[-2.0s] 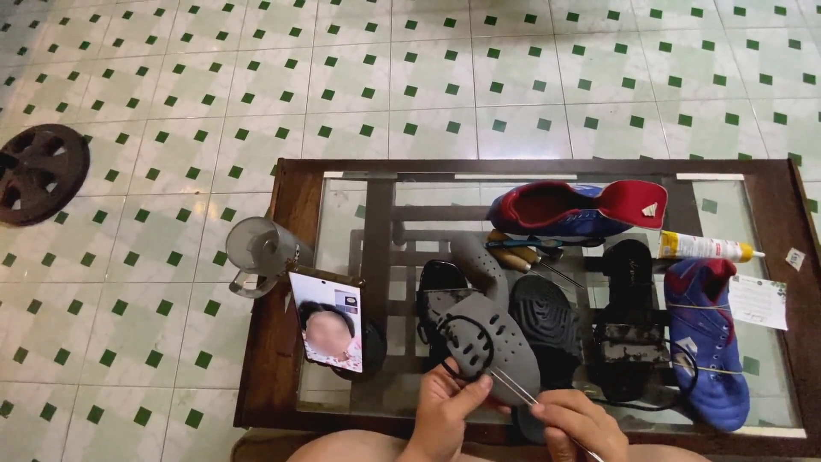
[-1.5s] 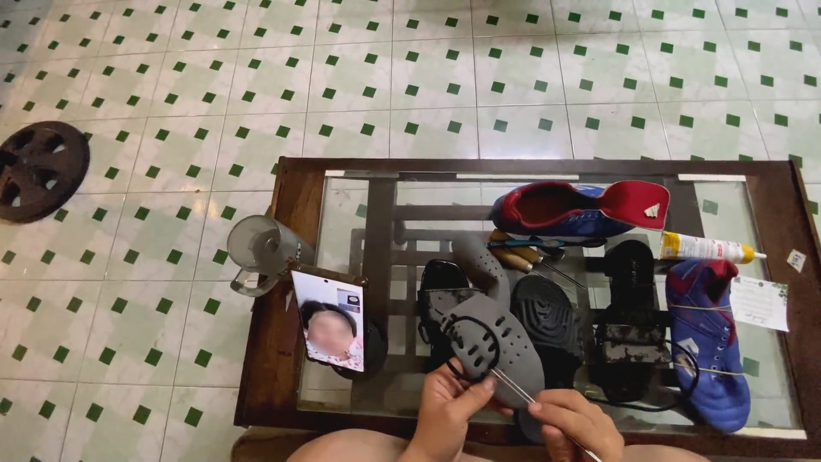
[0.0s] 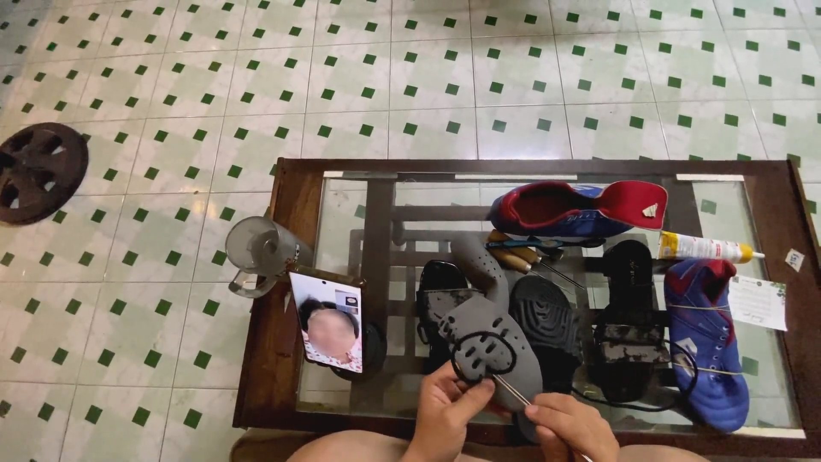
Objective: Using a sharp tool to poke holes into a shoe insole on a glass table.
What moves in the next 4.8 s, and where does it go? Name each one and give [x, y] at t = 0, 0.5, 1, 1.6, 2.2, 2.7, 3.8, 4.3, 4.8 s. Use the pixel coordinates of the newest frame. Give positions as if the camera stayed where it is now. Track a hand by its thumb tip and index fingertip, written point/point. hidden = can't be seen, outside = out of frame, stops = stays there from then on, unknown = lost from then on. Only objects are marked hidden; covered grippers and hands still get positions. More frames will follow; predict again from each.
black lace: [482, 358] [475, 353] [475, 352] [487, 363] [491, 372] [489, 365] [486, 358] [482, 361] [478, 361]

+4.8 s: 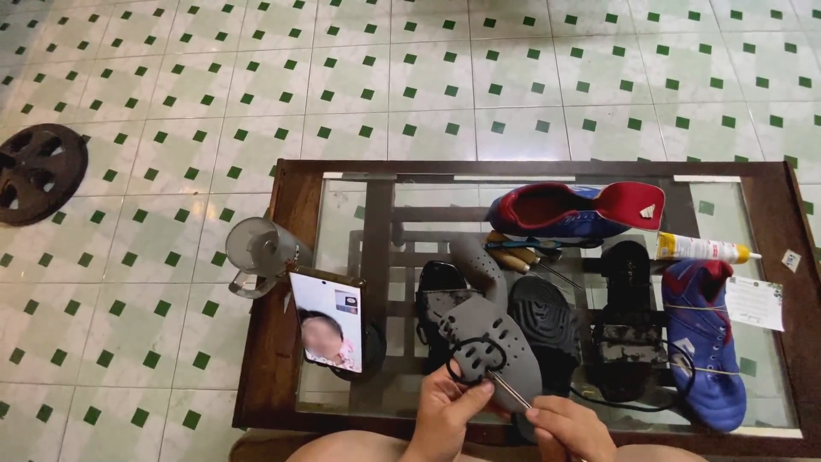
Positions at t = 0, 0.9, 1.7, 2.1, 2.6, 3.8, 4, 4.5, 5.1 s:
left hand: [492, 379]/[496, 367] [492, 380]/[497, 368] [491, 382]/[480, 390] [493, 379]/[493, 376] [492, 382]/[494, 375] [494, 378]/[494, 379] [493, 376]/[498, 370] [492, 380]/[495, 372] [495, 379]/[495, 380]

